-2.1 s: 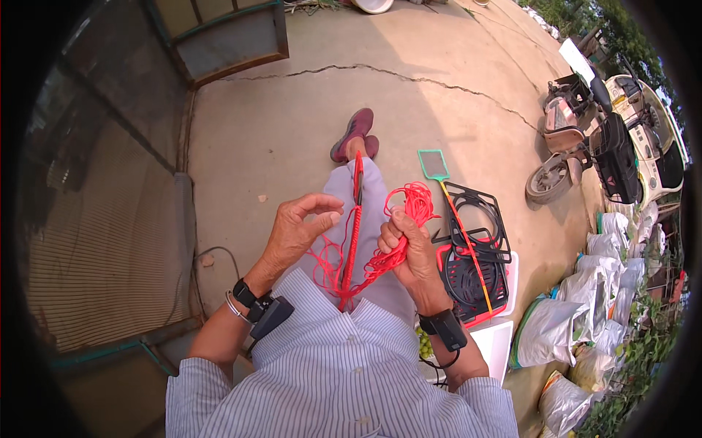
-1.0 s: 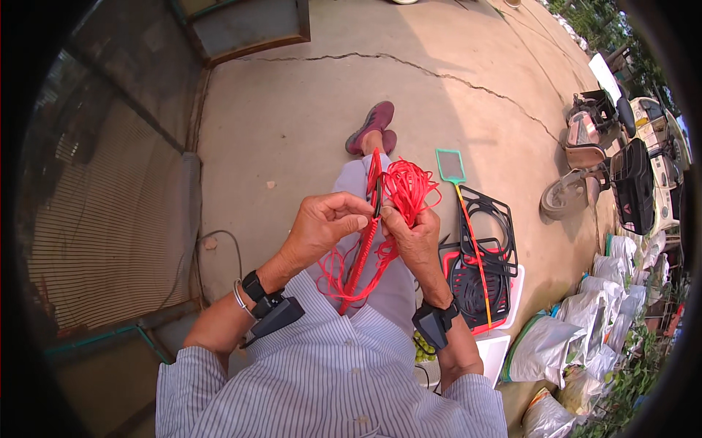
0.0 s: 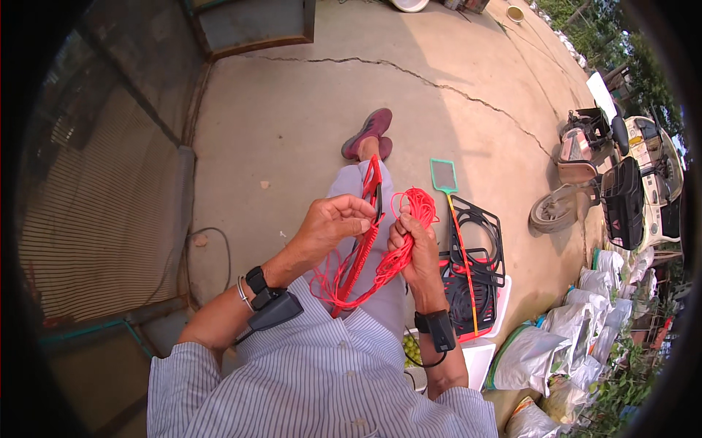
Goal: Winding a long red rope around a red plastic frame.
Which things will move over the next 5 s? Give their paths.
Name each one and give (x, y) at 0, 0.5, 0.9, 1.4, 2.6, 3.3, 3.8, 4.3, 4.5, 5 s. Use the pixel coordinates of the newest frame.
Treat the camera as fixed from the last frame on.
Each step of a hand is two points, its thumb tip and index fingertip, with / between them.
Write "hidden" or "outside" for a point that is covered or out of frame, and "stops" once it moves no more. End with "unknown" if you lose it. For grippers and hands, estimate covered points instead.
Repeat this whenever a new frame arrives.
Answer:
red rope bundle: (415, 214) (412, 189) (396, 234) (396, 224) (419, 232) (381, 223) (352, 223) (396, 166) (524, 170) (583, 264)
red and black plastic frame: (366, 233) (365, 236) (363, 229) (359, 229) (342, 257) stops
left hand: (368, 223)/(373, 213) (371, 223)/(376, 214) (378, 227)/(385, 212) (372, 226)/(374, 222) (330, 252)/(316, 245) (334, 237)/(331, 236) (318, 210)/(329, 217) (343, 186)/(348, 190) (324, 193)/(329, 195) (331, 202)/(346, 191)
right hand: (408, 213)/(403, 210) (401, 208)/(400, 203) (393, 221)/(391, 225) (394, 216)/(386, 218) (406, 262)/(394, 244) (365, 243)/(362, 233) (355, 222)/(349, 209) (408, 172)/(405, 156) (548, 179)/(543, 168) (604, 271)/(601, 259)

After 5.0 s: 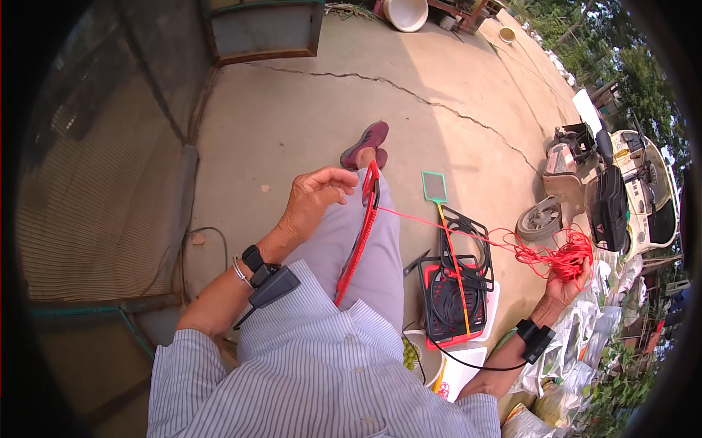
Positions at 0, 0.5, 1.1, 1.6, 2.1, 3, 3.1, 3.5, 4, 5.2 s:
red rope bundle: (568, 257) (346, 300) (352, 299) (356, 302) (356, 302) (361, 306) (361, 307) (368, 306) (368, 303) (373, 303)
red and black plastic frame: (364, 230) (374, 231) (360, 216) (360, 226) stops
green-headed fly swatter: (452, 250) (452, 250) (452, 254) (463, 225) (547, 167) (276, 137) (230, 197) (337, 94) (255, 172) (361, 99)
left hand: (341, 193)/(355, 184) (357, 210)/(364, 210) (350, 216)/(362, 214) (319, 214)/(324, 213) (342, 241)/(340, 237) (365, 288)/(358, 287) (364, 288)/(357, 287) (370, 286)/(366, 285) (364, 286)/(365, 286) (370, 289)/(373, 289)
right hand: (588, 260)/(585, 249) (373, 299)/(372, 283) (455, 320)/(461, 317) (462, 276)/(459, 274) (539, 191)/(536, 187) (374, 134)/(376, 130) (337, 161)/(337, 157) (425, 124)/(424, 117) (362, 164)/(355, 158) (450, 131)/(445, 130)

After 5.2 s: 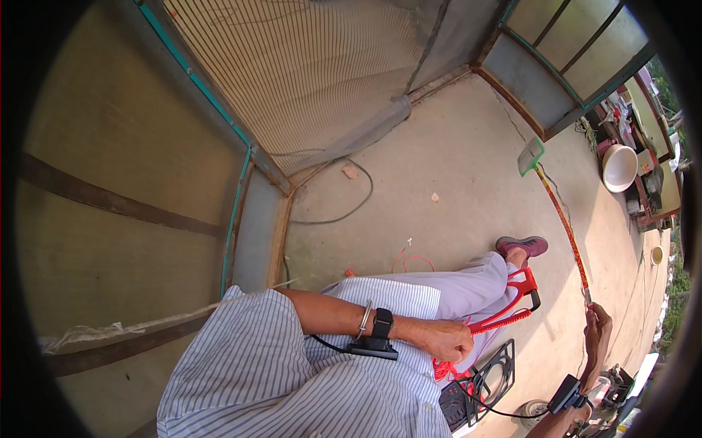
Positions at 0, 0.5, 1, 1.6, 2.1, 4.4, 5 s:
green-headed fly swatter: (567, 227) (562, 224) (558, 225) (544, 219) (371, 254) (555, 323) (485, 394)
left hand: (456, 358)/(455, 360) (456, 358)/(456, 359) (457, 359)/(456, 361) (456, 359)/(457, 360) (457, 361)/(456, 362) (456, 339)/(455, 344) (477, 176)/(481, 183)
right hand: (590, 310)/(587, 306) (588, 307)/(586, 303) (586, 306)/(584, 303) (580, 298)/(576, 296) (554, 339)/(548, 331) (535, 390)/(538, 386) (454, 424)/(458, 424)

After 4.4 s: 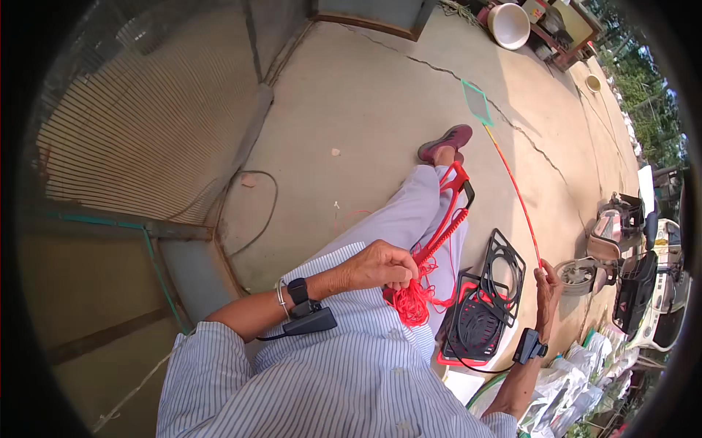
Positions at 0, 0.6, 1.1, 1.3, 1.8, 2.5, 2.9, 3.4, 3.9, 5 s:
green-headed fly swatter: (518, 195) (501, 291) (500, 290) (513, 275) (537, 261) (620, 230) (584, 124) (432, 73) (273, 272) (395, 178)
left hand: (409, 276)/(414, 279) (312, 120)/(324, 122) (352, 154)/(360, 162) (355, 201)/(359, 202) (380, 252)/(377, 253) (381, 297)/(381, 295) (388, 286)/(384, 284) (405, 301)/(406, 301) (409, 307)/(411, 306) (404, 311)/(406, 310)
right hand: (540, 268)/(542, 261) (492, 335)/(496, 331) (485, 334)/(487, 332) (499, 318)/(498, 316) (519, 304)/(516, 300) (601, 253)/(604, 247) (603, 191)/(601, 184) (487, 102)/(486, 94) (334, 254)/(331, 246) (423, 178)/(426, 176)

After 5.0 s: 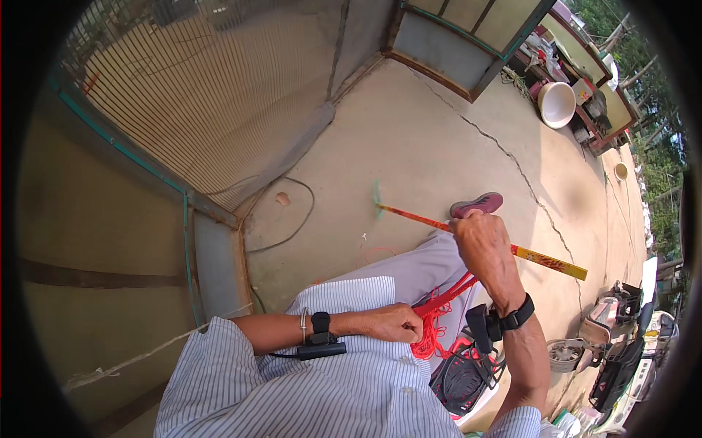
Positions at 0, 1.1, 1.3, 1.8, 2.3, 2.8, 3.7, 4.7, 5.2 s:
red rope bundle: (428, 334) (428, 334) (428, 334) (428, 334) (428, 334) (430, 333) (426, 338) (486, 324) (477, 332)
red and black plastic frame: (452, 290) (452, 290) (452, 290) (452, 290) (463, 282) (467, 287) (467, 287) (472, 284) (493, 289)
green-headed fly swatter: (444, 226) (573, 229) (551, 282) (493, 359) (497, 353) (510, 352) stops
left hand: (416, 343)/(416, 343) (411, 321)/(411, 325) (419, 295)/(420, 298) (452, 261)/(456, 253) (460, 265)/(464, 263) (442, 263)/(446, 263) (443, 272)/(447, 271) (484, 267)/(488, 273) (487, 301)/(493, 298)
right hand: (466, 232)/(468, 231) (559, 300)/(564, 291) (530, 340)/(537, 334) (477, 391)/(483, 386) (475, 365)/(475, 360) (441, 353)/(443, 346) (426, 325)/(428, 331) (471, 336)/(473, 328) (460, 350)/(473, 336)

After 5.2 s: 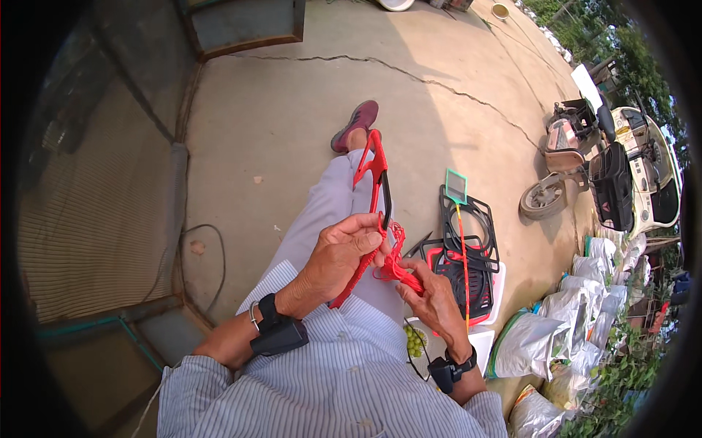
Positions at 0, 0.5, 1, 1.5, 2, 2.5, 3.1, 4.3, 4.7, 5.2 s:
red rope bundle: (397, 266) (392, 265) (405, 246) (391, 271) (394, 247) (455, 201) (336, 203) (624, 162) (604, 278) (546, 254)
left hand: (376, 233)/(388, 222) (365, 209)/(373, 218) (368, 204)/(377, 221) (374, 218)/(385, 226) (378, 222)/(382, 218) (337, 206)/(337, 195) (334, 215)/(343, 217) (294, 160)/(310, 138) (402, 207)/(414, 186) (361, 202)/(358, 202)
right hand: (402, 287)/(406, 265) (406, 287)/(404, 266) (426, 267)/(411, 257) (396, 275)/(392, 272) (383, 266)/(400, 257) (439, 219)/(436, 227) (358, 225)/(353, 211) (608, 164)/(604, 167) (615, 247)/(609, 244) (555, 228)/(551, 229)

